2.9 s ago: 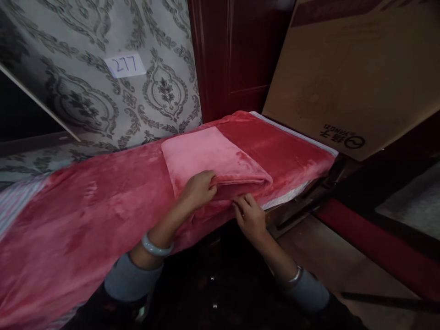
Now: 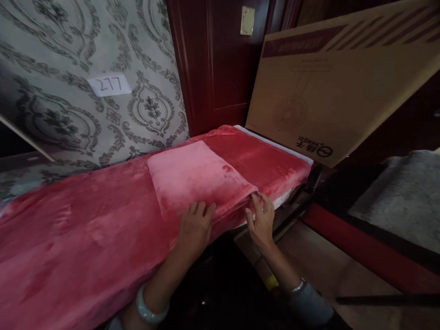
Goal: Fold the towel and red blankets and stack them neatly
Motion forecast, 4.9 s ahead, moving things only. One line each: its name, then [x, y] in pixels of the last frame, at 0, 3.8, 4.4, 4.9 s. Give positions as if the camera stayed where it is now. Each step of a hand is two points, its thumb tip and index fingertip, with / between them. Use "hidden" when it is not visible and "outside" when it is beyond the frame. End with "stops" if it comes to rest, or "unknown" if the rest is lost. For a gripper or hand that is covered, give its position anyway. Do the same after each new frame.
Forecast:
folded red plush blanket: [197, 181] [157, 205] stops
left hand: [208, 218]/[216, 206] [125, 182]/[127, 174] [191, 181]/[197, 171] [192, 181]/[198, 171]
right hand: [246, 208]/[250, 192] [182, 181]/[179, 168] [169, 217]/[159, 203] [183, 242]/[169, 225]

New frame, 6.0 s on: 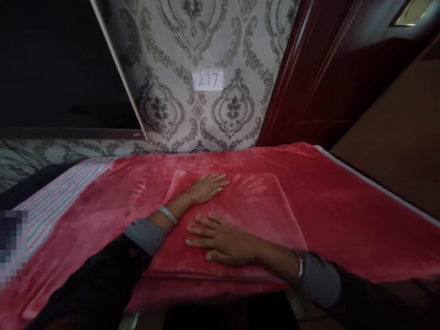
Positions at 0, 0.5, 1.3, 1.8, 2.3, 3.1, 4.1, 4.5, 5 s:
left hand: [222, 188]/[230, 182] [222, 190]/[230, 180] [196, 188]/[203, 180] [210, 182]/[215, 173] [273, 192]/[277, 183] [275, 188]/[278, 175] [233, 190]/[239, 182] [227, 191]/[233, 179] [195, 196]/[202, 186]
right hand: [203, 263]/[186, 243] [210, 329]/[186, 288] [168, 279]/[151, 253] [228, 320]/[203, 273] [251, 250]/[238, 223] [285, 321]/[263, 268] [234, 314]/[215, 271] [233, 317]/[212, 265] [183, 266]/[171, 239]

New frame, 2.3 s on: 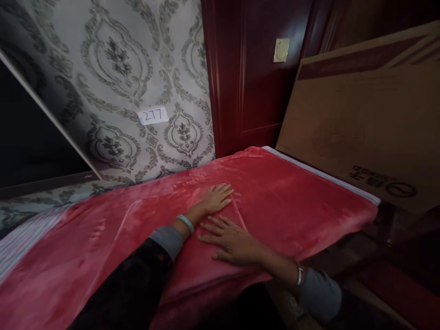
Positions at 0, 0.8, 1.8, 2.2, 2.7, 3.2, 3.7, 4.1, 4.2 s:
left hand: [230, 199]/[234, 190] [228, 195]/[231, 183] [194, 208]/[201, 198] [187, 211]/[193, 197] [159, 224]/[167, 212] [159, 224]/[166, 211] [206, 201]/[213, 192] [211, 206]/[218, 197] [211, 206]/[218, 197]
right hand: [209, 261]/[197, 238] [233, 318]/[215, 275] outside/[175, 295] outside/[162, 288] [143, 302]/[131, 278] outside [190, 260]/[181, 239] [195, 260]/[185, 240] [197, 267]/[186, 245]

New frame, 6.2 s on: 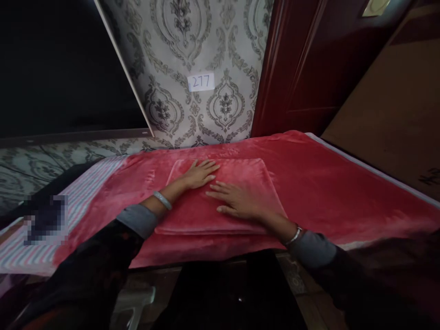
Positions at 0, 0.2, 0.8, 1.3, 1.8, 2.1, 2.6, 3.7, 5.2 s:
left hand: [215, 177]/[221, 167] [212, 182]/[219, 172] [200, 175]/[206, 166] [187, 182]/[192, 174] [170, 205]/[175, 187] [167, 228]/[168, 207] [158, 213]/[163, 200] [188, 162]/[183, 165] [202, 170]/[207, 166]
right hand: [215, 212]/[206, 196] [214, 220]/[205, 204] [204, 236]/[192, 216] [178, 236]/[169, 217] [252, 234]/[247, 208] [278, 233]/[274, 211] [288, 213]/[274, 200] [247, 163]/[246, 157] [196, 220]/[185, 204]

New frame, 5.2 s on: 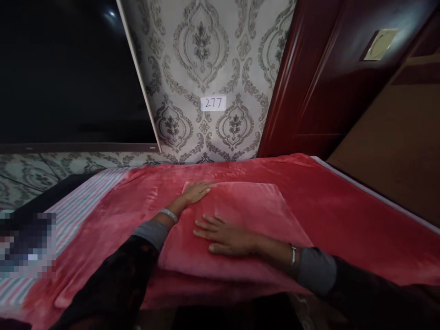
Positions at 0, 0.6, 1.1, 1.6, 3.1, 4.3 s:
left hand: [210, 190]/[215, 186] [247, 189]/[250, 184] [246, 191]/[250, 186] [269, 188]/[273, 184] [229, 194]/[236, 188] [207, 193]/[212, 187]
right hand: [206, 254]/[193, 232] [246, 223]/[234, 209] [263, 277]/[242, 248] [274, 227]/[259, 213] [228, 233]/[219, 215] [194, 253]/[183, 230]

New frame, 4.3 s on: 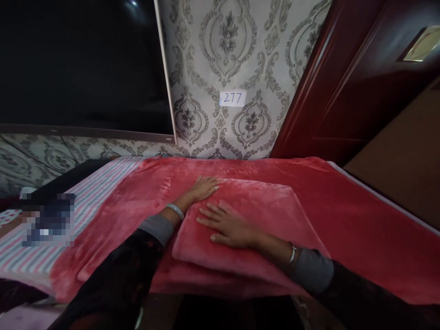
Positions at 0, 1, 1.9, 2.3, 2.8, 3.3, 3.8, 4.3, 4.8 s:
folded red plush blanket: [245, 225] [238, 221] [252, 203] [251, 211] [247, 214] stops
left hand: [218, 188]/[223, 182] [209, 174]/[206, 177] [185, 207]/[185, 199] [173, 224]/[182, 214] [224, 225]/[222, 204] [224, 234]/[225, 211] [228, 258]/[238, 232] [226, 260]/[238, 233] [212, 241]/[215, 218]
right hand: [207, 244]/[196, 220] [285, 188]/[282, 195] [322, 223]/[320, 217] [333, 245]/[322, 231] [264, 236]/[261, 215] [262, 232]/[256, 213] [214, 199]/[209, 185] [218, 183]/[216, 174] [193, 195]/[194, 181]

